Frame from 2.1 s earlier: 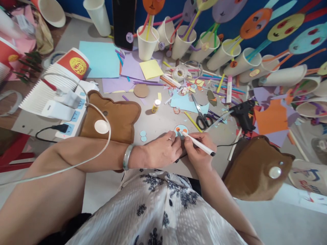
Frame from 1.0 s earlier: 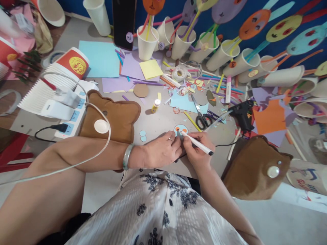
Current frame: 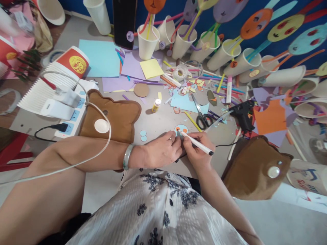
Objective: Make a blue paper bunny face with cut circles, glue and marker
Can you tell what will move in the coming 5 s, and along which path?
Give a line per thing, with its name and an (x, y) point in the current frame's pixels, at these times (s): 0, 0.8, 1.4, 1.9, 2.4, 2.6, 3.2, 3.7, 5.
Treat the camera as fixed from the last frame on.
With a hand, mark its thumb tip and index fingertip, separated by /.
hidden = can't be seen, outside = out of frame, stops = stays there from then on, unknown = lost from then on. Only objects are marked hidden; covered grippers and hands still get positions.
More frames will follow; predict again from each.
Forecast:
white marker with black end: (197, 142) (196, 142) (198, 143) (197, 142) (198, 143) (197, 142) (203, 142) (199, 142) (207, 143)
right hand: (186, 136)/(187, 137) (185, 136)/(186, 136) (187, 136)/(188, 136) (185, 136)/(186, 135) (187, 136)/(187, 137) (187, 135)/(188, 136) (191, 135)/(193, 136) (187, 135)/(189, 135) (196, 136)/(198, 138)

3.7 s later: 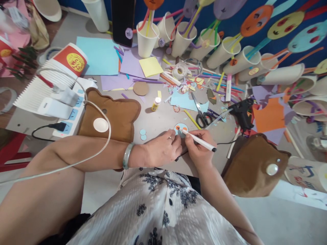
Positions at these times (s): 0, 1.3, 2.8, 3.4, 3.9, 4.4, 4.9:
white marker with black end: (199, 140) (207, 141) stops
right hand: (187, 133)/(189, 134) (196, 134)/(198, 136) (193, 134)/(195, 136) stops

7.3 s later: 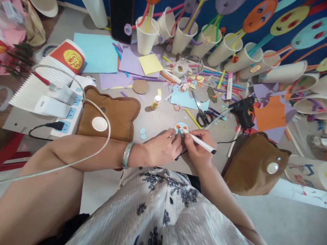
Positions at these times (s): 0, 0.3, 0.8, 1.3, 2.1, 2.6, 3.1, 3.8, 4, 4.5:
white marker with black end: (199, 141) (198, 141) (208, 140) (203, 139) (197, 138) stops
right hand: (186, 133)/(188, 134) (186, 133)/(188, 134) (195, 132)/(199, 131) (192, 133)/(195, 131) (188, 133)/(189, 132) stops

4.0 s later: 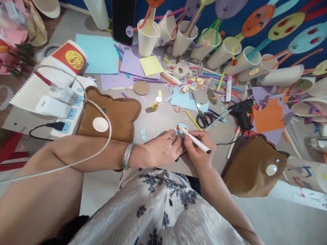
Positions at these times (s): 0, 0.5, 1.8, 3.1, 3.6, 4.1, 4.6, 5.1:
right hand: (186, 135)/(187, 134) (186, 135)/(187, 133) (186, 136)/(187, 133) (192, 135)/(194, 133) (192, 135)/(193, 133) stops

